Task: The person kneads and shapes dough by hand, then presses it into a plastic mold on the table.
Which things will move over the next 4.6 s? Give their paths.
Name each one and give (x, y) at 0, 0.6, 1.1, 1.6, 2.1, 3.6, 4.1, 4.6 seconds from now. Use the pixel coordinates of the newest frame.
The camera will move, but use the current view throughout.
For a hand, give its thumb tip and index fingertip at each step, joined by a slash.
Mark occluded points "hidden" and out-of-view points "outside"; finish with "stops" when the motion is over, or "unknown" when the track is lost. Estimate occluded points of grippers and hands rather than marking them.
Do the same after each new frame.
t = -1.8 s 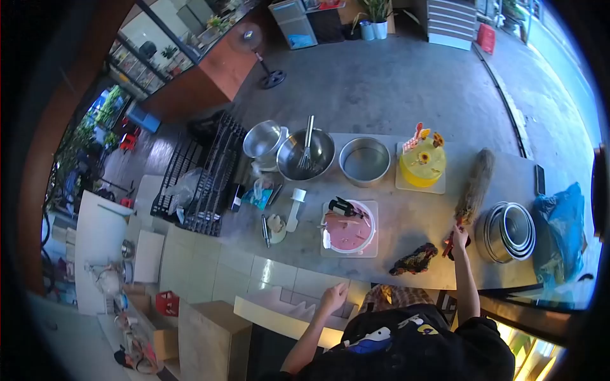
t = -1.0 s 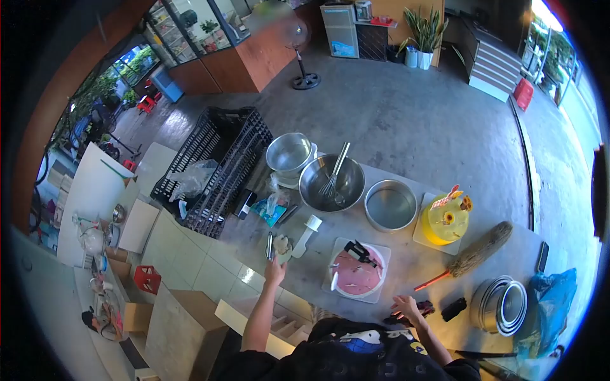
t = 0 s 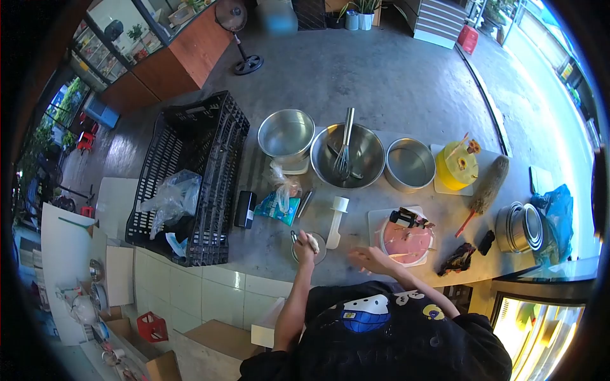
lump of pale dough: (312, 244) (321, 248) (328, 247) (335, 245) (341, 237) (349, 243) (350, 243) (350, 237)
light aluminium bowl: (286, 134) (286, 134) (286, 134) (286, 134) (286, 134) (248, 156) (254, 222) (252, 262)
left hand: (301, 230)/(313, 238) (309, 234)/(311, 237) (318, 240)/(308, 231) (305, 239)/(296, 231) (278, 154)/(284, 161) (242, 181)/(245, 181) (224, 231)/(223, 234) (235, 277)/(236, 280)
right hand: (352, 260)/(350, 253) (319, 232)/(311, 243) (314, 227)/(301, 238) (326, 233)/(323, 237) (325, 233)/(332, 242) (344, 215)/(336, 238) (344, 224)/(341, 239) (345, 219)/(340, 231)

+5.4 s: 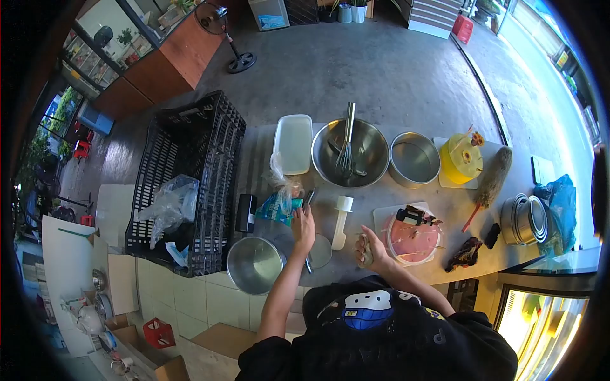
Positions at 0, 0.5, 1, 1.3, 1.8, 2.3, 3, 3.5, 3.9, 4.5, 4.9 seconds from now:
lump of pale dough: (365, 251) (364, 248) (357, 241) (358, 239) (358, 232) (339, 220) (340, 202) (326, 206) (316, 232) (313, 241) (312, 244)
small shiny metal rolling pin: (308, 264) (308, 263) (280, 183) (285, 158) (285, 156) (286, 159) (283, 156) (279, 207) (288, 246) (288, 253) (285, 257)
left hand: (310, 215)/(309, 208) (309, 239)/(297, 228) (270, 183)/(271, 186) (276, 162)/(280, 165) (282, 160)/(278, 156) (275, 154)/(271, 165) (270, 162)/(273, 173) (264, 210)/(271, 225) (268, 249)/(277, 265) (268, 259)/(273, 274) (264, 262)/(267, 272)
right hand: (366, 226)/(364, 242) (364, 225)/(353, 238) (356, 220)/(341, 226) (356, 219)/(342, 224) (357, 214)/(343, 219) (338, 201)/(324, 208) (344, 184)/(327, 188) (332, 184)/(315, 192) (323, 208)/(303, 217) (318, 216)/(296, 226) (313, 218)/(293, 229)

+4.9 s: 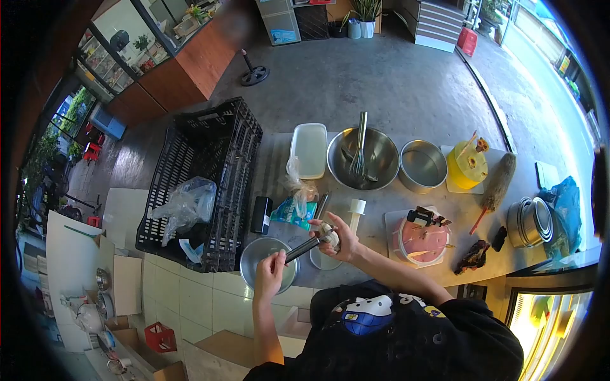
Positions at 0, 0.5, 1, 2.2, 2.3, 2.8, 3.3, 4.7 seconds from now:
lump of pale dough: (330, 237) (330, 237) (335, 235) hidden hidden hidden hidden (345, 226)
small shiny metal rolling pin: (303, 249) (302, 248) (305, 249) (335, 265) stops
left hand: (283, 252)/(285, 264) (283, 255)/(281, 260) (284, 254)/(284, 252) (351, 200)/(356, 198) (407, 188)/(429, 182) unknown
right hand: (331, 213)/(311, 222) (331, 214)/(312, 223) (338, 213)/(321, 223) (341, 236)/(346, 243) (337, 238)/(342, 246) (351, 239)/(352, 249) (356, 233)/(354, 243) (360, 211)/(345, 226)

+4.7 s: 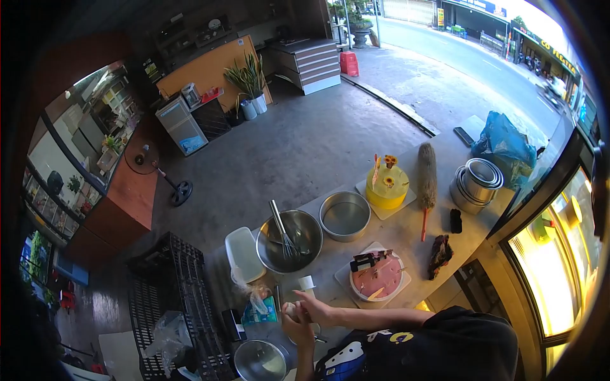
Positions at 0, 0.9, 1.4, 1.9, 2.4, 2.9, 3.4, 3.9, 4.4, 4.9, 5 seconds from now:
lump of pale dough: (291, 311) (293, 318) (302, 319) (302, 324) (295, 325) (292, 321) (290, 318) (288, 315) (296, 312) (302, 317) (296, 316)
left hand: (301, 306)/(289, 305) (298, 311)/(297, 316) (310, 320)/(298, 313) (309, 323)/(301, 314) (273, 332)/(281, 313) (271, 315)/(285, 307) (274, 302)/(295, 296) (268, 303)/(281, 316) (306, 310)/(301, 309) (281, 322)/(286, 313) (281, 318)/(291, 306)
right hand: (296, 294)/(291, 310) (296, 303)/(284, 319) (293, 298)/(286, 313) (298, 303)/(296, 314) (291, 310)/(293, 308) (288, 326)/(288, 314) (291, 334)/(288, 312) (299, 317)/(293, 303) (291, 294)/(285, 308) (292, 290)/(292, 304) (283, 301)/(283, 305)

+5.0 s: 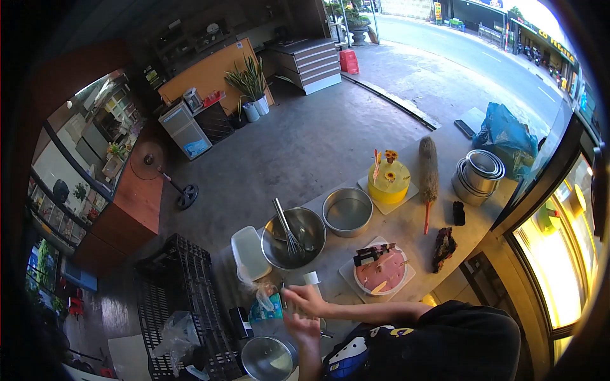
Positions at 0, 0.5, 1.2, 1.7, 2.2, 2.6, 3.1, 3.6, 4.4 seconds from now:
lump of pale dough: (299, 310) (297, 307) (294, 304) (301, 303) (310, 299) (307, 303) (304, 307) (294, 307) hidden
left hand: (286, 312)/(295, 301) (283, 297)/(292, 285) (275, 295)/(291, 304) (304, 303)/(293, 293) (295, 312)/(289, 304) (323, 310)/(314, 297) (306, 303)/(299, 302) (282, 297)/(289, 304) (264, 302)/(275, 300)
right hand: (286, 294)/(287, 299) (291, 314)/(285, 292) (297, 290)/(282, 306) (295, 287)/(289, 303) (303, 280)/(304, 291) (298, 290)/(289, 305) (306, 278)/(294, 306) (299, 296)/(304, 321) (287, 317)/(280, 310)

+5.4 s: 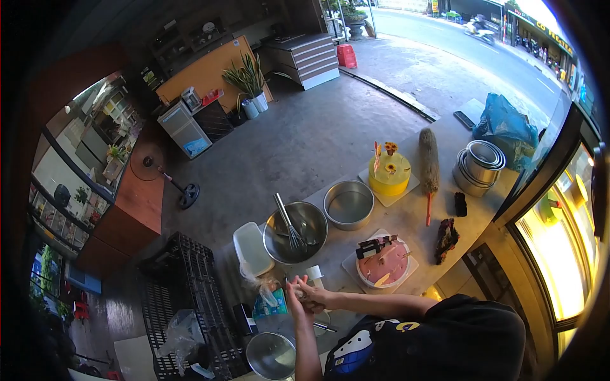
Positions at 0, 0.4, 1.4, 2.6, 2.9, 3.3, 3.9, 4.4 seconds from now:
lump of pale dough: (304, 297) (303, 303) hidden (319, 282) (311, 296) (306, 296) stops
left hand: (286, 286)/(296, 278) (280, 285)/(295, 292) (308, 293)/(316, 298) (270, 296)/(281, 289) (300, 285)/(306, 279) (295, 281)/(296, 279) (277, 285)/(294, 300) (292, 277)/(305, 297)
right hand: (301, 278)/(294, 297) (304, 294)/(317, 311) (315, 326)/(299, 312) (308, 294)/(314, 291) (303, 313)/(296, 294) (314, 309)/(308, 285) (308, 311)/(300, 297) (311, 321)/(308, 316)

